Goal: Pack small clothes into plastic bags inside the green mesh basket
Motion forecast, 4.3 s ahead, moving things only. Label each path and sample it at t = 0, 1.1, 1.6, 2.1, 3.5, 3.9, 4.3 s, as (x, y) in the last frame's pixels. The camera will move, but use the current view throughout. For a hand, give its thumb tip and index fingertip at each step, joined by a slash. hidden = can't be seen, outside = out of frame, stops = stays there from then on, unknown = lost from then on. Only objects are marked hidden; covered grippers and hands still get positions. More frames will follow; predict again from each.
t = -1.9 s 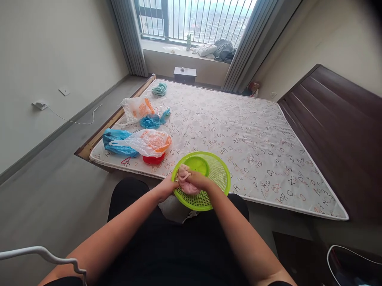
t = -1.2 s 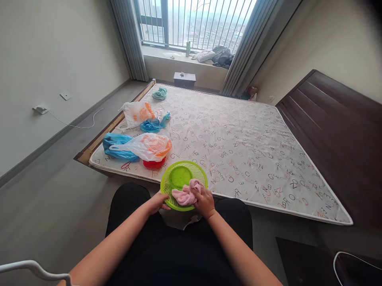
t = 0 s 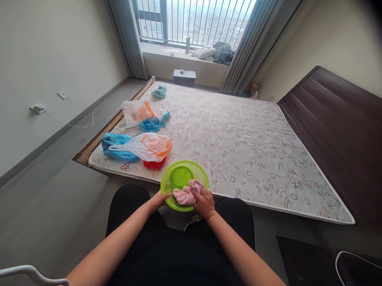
green mesh basket: (184, 185) (185, 187) (192, 193) (195, 177) (202, 167) stops
pink cloth: (187, 194) (187, 195) (184, 202) (187, 185) (172, 164) stops
left hand: (172, 194)/(175, 190) (174, 195)/(175, 189) (173, 202)/(177, 186) (184, 186)/(185, 181) (168, 164)/(167, 164) (151, 155)/(150, 153) (149, 138)/(148, 134)
right hand: (193, 197)/(190, 189) (192, 198)/(191, 187) (188, 190)/(186, 193) (188, 180)/(186, 180) (179, 195)/(175, 185) (200, 222)/(208, 229) (199, 202)/(196, 203)

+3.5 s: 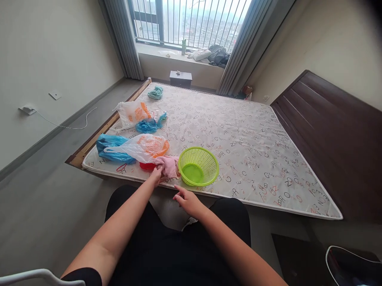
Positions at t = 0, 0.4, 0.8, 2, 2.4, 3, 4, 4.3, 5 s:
green mesh basket: (199, 167) (199, 167) (199, 167) (199, 167) (199, 167) (199, 167) (199, 167) (199, 167) (196, 176)
white plastic bag with orange print: (144, 148) (144, 146) (146, 142) hidden (207, 177) (206, 178) (204, 147) (203, 146) (200, 165)
left hand: (164, 165)/(164, 166) (147, 157)/(146, 155) (146, 140)/(144, 136) (166, 190)/(163, 181) (157, 192)/(154, 188) (163, 193)/(162, 186) (182, 164)/(182, 162) (178, 165)/(176, 164) (187, 188)/(190, 184)
right hand: (176, 197)/(172, 187) (197, 223)/(205, 229) (195, 203)/(193, 204) unknown

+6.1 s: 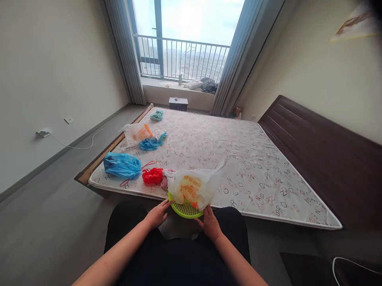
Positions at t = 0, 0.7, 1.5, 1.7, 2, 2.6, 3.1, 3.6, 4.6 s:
green mesh basket: (187, 199) (187, 202) (187, 205) (188, 205) (188, 204) (188, 200) (195, 186) (195, 182) (195, 182)
white plastic bag with orange print: (191, 188) (190, 190) (190, 191) (191, 192) (190, 191) (189, 193) (193, 184) (195, 180) (193, 184)
left hand: (164, 215)/(174, 201) (165, 221)/(173, 205) (163, 222)/(172, 208) (163, 222)/(173, 208) (163, 220)/(172, 206) (168, 217)/(172, 204) (176, 197)/(175, 189) (198, 200)/(201, 188) (177, 198)/(183, 191)
right hand: (197, 217)/(200, 204) (201, 219)/(201, 205) (202, 219)/(202, 209) (205, 218)/(203, 212) (208, 213)/(207, 210) (198, 182)/(198, 178) (185, 201)/(184, 199) (188, 197)/(183, 189) (205, 197)/(200, 192)

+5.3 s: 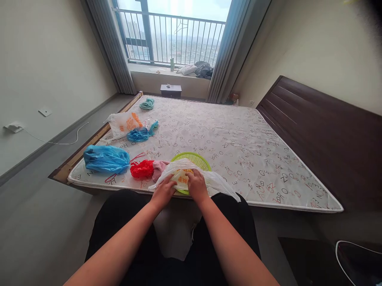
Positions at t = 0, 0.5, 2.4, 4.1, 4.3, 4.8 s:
green mesh basket: (190, 173) (190, 173) (190, 173) (184, 178) (185, 184) (190, 189)
white plastic bag with orange print: (186, 177) (187, 176) (183, 178) (182, 179) (184, 183) (187, 186)
left hand: (173, 189)/(177, 186) (176, 194)/(182, 187) (181, 195)/(182, 195) (166, 179)/(165, 169) (167, 177)/(164, 169) (169, 180)/(172, 168)
right hand: (191, 179)/(185, 175) (191, 175)/(188, 166) (189, 193)/(186, 190) (192, 192)/(197, 172) (200, 177)/(203, 171) (205, 174)/(210, 170)

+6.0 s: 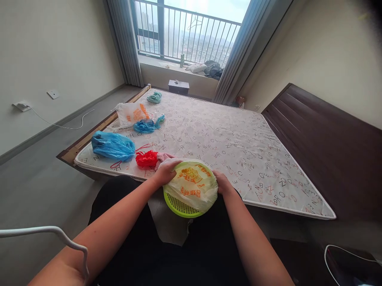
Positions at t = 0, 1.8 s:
green mesh basket: (190, 189) (195, 171)
white plastic bag with orange print: (192, 184) (195, 171)
right hand: (209, 169)/(208, 172) (215, 181)/(213, 182)

